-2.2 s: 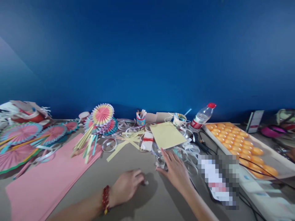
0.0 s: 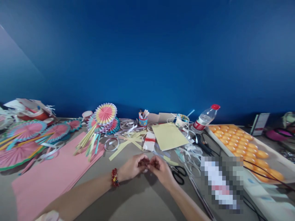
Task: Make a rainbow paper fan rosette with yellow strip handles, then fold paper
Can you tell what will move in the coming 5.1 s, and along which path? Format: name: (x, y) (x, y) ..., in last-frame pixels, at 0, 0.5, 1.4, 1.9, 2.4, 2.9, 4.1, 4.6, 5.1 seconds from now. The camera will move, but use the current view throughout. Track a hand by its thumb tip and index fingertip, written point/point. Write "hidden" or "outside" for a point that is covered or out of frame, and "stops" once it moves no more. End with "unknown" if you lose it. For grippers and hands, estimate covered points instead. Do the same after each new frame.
left hand: (150, 168)/(150, 165) (135, 128)/(138, 128) (146, 144)/(152, 142) (152, 147)/(156, 145) (144, 167)/(147, 162) (132, 159)/(134, 152) (62, 191)/(66, 187) unknown
right hand: (149, 164)/(151, 165) (160, 162)/(157, 163) (170, 163)/(167, 160) (169, 166)/(165, 159) (167, 167)/(164, 161) (158, 176)/(154, 169) (158, 178)/(154, 170) (159, 178)/(154, 169) (153, 183)/(162, 158)

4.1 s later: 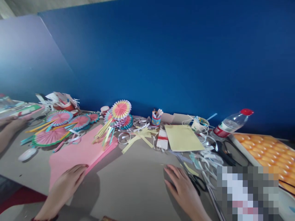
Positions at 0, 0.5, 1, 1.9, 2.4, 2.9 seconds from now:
pink paper sheet: hidden hidden hidden (197, 171) (170, 155) (168, 149)
right hand: (168, 179)/(164, 170) (169, 179)/(164, 169) (164, 182)/(176, 158) (217, 164)/(202, 153) (198, 166)/(189, 152) (198, 161)/(196, 149)

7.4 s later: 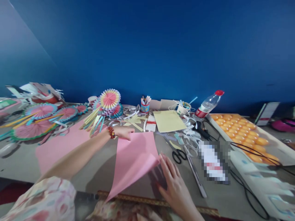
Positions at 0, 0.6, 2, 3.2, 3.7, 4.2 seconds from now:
pink paper sheet: (135, 160) (141, 164) (146, 160) (144, 159) stops
right hand: (162, 179)/(160, 157) (163, 182)/(157, 182) (161, 156)/(160, 141) (159, 155)/(156, 149) stops

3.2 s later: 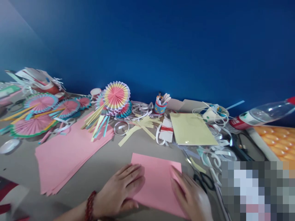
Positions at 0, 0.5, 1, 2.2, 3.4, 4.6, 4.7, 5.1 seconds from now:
left hand: (137, 207)/(146, 180) (138, 206)/(146, 178) (137, 204)/(145, 178) (137, 198)/(145, 179) (137, 203)/(145, 178) (139, 200)/(145, 178) stops
right hand: (177, 181)/(171, 169) (176, 180)/(172, 168) (176, 180)/(171, 168) (181, 181)/(175, 168) (180, 179)/(174, 169) (182, 180)/(175, 169) stops

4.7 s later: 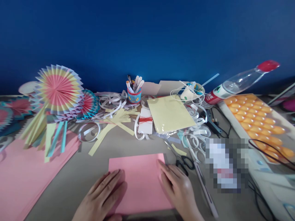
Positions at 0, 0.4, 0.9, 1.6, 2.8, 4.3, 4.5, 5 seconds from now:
pink paper sheet: (140, 183) (139, 184) (132, 207) outside outside outside outside outside
left hand: (122, 211)/(127, 184) (123, 212)/(127, 184) outside/(126, 186) (122, 199)/(124, 190) (130, 195)/(132, 187) outside/(145, 217) outside/(146, 220) outside/(145, 216)
right hand: (165, 172)/(157, 162) (166, 173)/(157, 162) (165, 173)/(157, 164) (161, 172)/(157, 165) (160, 174)/(157, 164) (159, 182)/(156, 169) (152, 216)/(144, 207) outside/(156, 214)

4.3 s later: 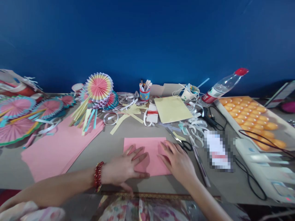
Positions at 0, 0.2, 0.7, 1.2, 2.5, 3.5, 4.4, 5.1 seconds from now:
pink paper sheet: (147, 156) (147, 155) (148, 158) (151, 165) (146, 174) (147, 173) (147, 173) (142, 161)
slim silver utility knife: (201, 166) (201, 166) (201, 166) (201, 166) (201, 166) (201, 166) (201, 157) (175, 153)
left hand: (132, 193)/(151, 174) (132, 193)/(152, 175) (131, 193)/(151, 174) (131, 195)/(150, 176) (122, 206)/(133, 175) (122, 205)/(134, 176) (121, 176)/(127, 157) (150, 155)/(148, 136)
right hand: (162, 155)/(160, 146) (157, 173)/(151, 168) (167, 182)/(159, 175) (169, 174)/(158, 165) (152, 162)/(147, 151) (173, 190)/(167, 174) (208, 166)/(206, 155) (181, 160)/(177, 152)

